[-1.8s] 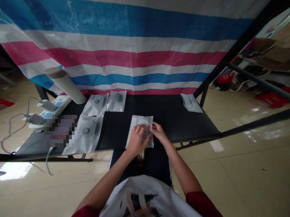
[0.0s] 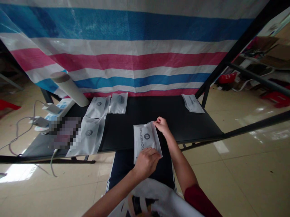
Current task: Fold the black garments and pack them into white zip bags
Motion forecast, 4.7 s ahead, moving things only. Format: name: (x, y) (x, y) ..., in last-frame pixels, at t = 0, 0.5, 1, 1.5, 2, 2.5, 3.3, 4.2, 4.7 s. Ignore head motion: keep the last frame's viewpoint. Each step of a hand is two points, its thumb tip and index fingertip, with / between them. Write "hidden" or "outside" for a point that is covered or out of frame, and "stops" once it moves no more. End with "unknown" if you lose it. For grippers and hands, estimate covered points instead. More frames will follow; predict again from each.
white zip bag: (147, 141) (147, 125) (173, 106) (178, 103) stops
white zip bag: (88, 136) (88, 136) (88, 136) (87, 136) (128, 140) (138, 142) (138, 132) (141, 135) (141, 143)
black garment: hidden hidden hidden hidden hidden hidden hidden (158, 126) (143, 128)
left hand: (160, 156)/(161, 157) (146, 149)/(148, 150) (138, 151)/(140, 153) (99, 128)/(97, 123) (132, 136)/(130, 127) (144, 121)/(144, 123) (142, 118)/(141, 113) (146, 133)/(144, 123) (136, 133)/(129, 122)
right hand: (152, 122)/(158, 123) (141, 135)/(141, 126) (166, 116)/(169, 112) (173, 114)/(179, 108) (159, 127)/(163, 120) (145, 120)/(145, 124) (152, 135)/(150, 134) (159, 126)/(159, 123) (158, 122)/(155, 125)

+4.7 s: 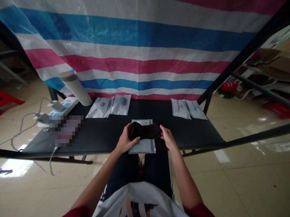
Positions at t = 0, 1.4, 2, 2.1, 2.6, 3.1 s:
black garment: (144, 131) (145, 130) (135, 131) stops
left hand: (137, 136)/(131, 124) (131, 138)/(130, 135) (111, 141)/(108, 147) (111, 143)/(107, 148) (113, 131)/(109, 126) (112, 131)/(108, 125)
right hand: (160, 126)/(157, 129) (166, 132)/(163, 130) (160, 135)/(157, 133) (159, 136)/(157, 134) (154, 141)/(155, 132) (159, 136)/(159, 132)

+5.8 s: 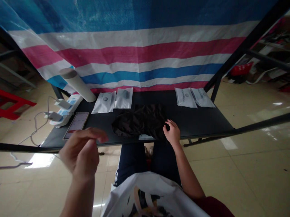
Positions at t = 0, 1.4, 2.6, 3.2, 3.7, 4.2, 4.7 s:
black garment: (140, 122) (144, 122) (147, 129) (148, 122) (146, 120) (147, 123) (146, 125)
left hand: (95, 136)/(99, 136) (131, 118)/(130, 116) (133, 150)/(137, 140) (134, 123)/(132, 125) (134, 122)/(132, 120) (134, 124)/(135, 122) (128, 127)/(131, 127)
right hand: (165, 126)/(165, 122) (160, 129)/(160, 125) (169, 139)/(163, 136) (163, 122)/(164, 123) (158, 120)/(162, 112) (164, 122)/(161, 121) (165, 123)/(162, 126)

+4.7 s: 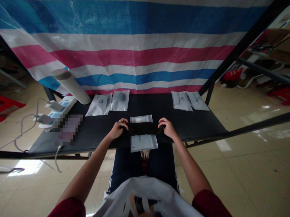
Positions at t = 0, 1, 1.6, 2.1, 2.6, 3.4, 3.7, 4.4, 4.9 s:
white zip bag: (143, 134) (143, 134) (143, 134) (143, 134) (143, 134) (143, 134) (143, 134) (140, 132) (137, 133)
black garment: (142, 128) (145, 123) (145, 130) (145, 131) (145, 125) (145, 126) (147, 128) (164, 127) (157, 131)
left hand: (123, 130)/(127, 131) (133, 129)/(132, 123) (147, 154)/(143, 136) (141, 147)/(146, 139) (144, 129)/(140, 129) (142, 125)/(142, 125) (143, 128)/(145, 125) (152, 132)/(148, 133) (148, 134)/(148, 137)
right hand: (161, 127)/(158, 129) (162, 115)/(164, 111) (145, 113)/(145, 109) (150, 147)/(144, 139) (148, 133)/(149, 124) (147, 135)/(146, 128) (148, 135)/(147, 127) (164, 127)/(164, 122) (161, 127)/(156, 130)

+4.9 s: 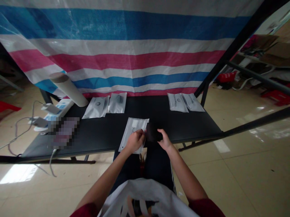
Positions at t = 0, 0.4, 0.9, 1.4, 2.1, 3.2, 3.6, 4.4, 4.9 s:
white zip bag: (134, 134) (134, 134) (136, 131) (140, 133) (139, 127) (140, 133) (145, 127) (183, 100) (183, 101)
white zip bag: (117, 102) (117, 102) (117, 102) (117, 102) (117, 102) (117, 102) (117, 102) (117, 102) (121, 110)
black garment: (154, 133) (149, 134) (147, 131) hidden hidden hidden hidden hidden hidden
left hand: (144, 135)/(144, 138) (145, 133)/(143, 138) (148, 133)/(147, 138) (151, 135)/(151, 139) (151, 142)/(151, 133) (152, 149)/(154, 150) (153, 149)/(154, 147) (124, 120)/(124, 115) (129, 117)/(126, 109)
right hand: (157, 128)/(152, 131) (147, 131)/(147, 131) (146, 126)/(147, 131) (142, 128)/(143, 131) (152, 136)/(155, 135) (149, 116)/(151, 116) (156, 127)/(155, 128) (187, 107)/(188, 107) (178, 119)/(177, 118)

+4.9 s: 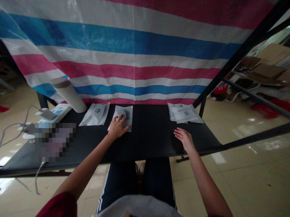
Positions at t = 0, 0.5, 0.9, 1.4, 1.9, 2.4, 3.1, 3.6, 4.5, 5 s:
white zip bag: (121, 119) (132, 139) (132, 139) (135, 138) (140, 145) (140, 142) (142, 146) stops
black garment: hidden hidden hidden hidden hidden (159, 138) (143, 137) (141, 140) (140, 129) (141, 132)
left hand: (130, 126)/(127, 118) (142, 121)/(141, 118) (140, 122)/(140, 123) (140, 124)/(138, 119) (138, 137)/(139, 128) (144, 139)/(142, 129) (136, 144)/(128, 129) (122, 148)/(123, 140) (125, 134)/(127, 131) (140, 143)/(136, 137)
right hand: (179, 131)/(177, 129) (144, 124)/(144, 128) (141, 130)/(141, 133) (150, 147)/(147, 144) (138, 143)/(140, 141) (162, 134)/(160, 134) (154, 137)/(153, 136) (153, 145)/(155, 139) (154, 133)/(154, 133) (158, 135)/(155, 135)

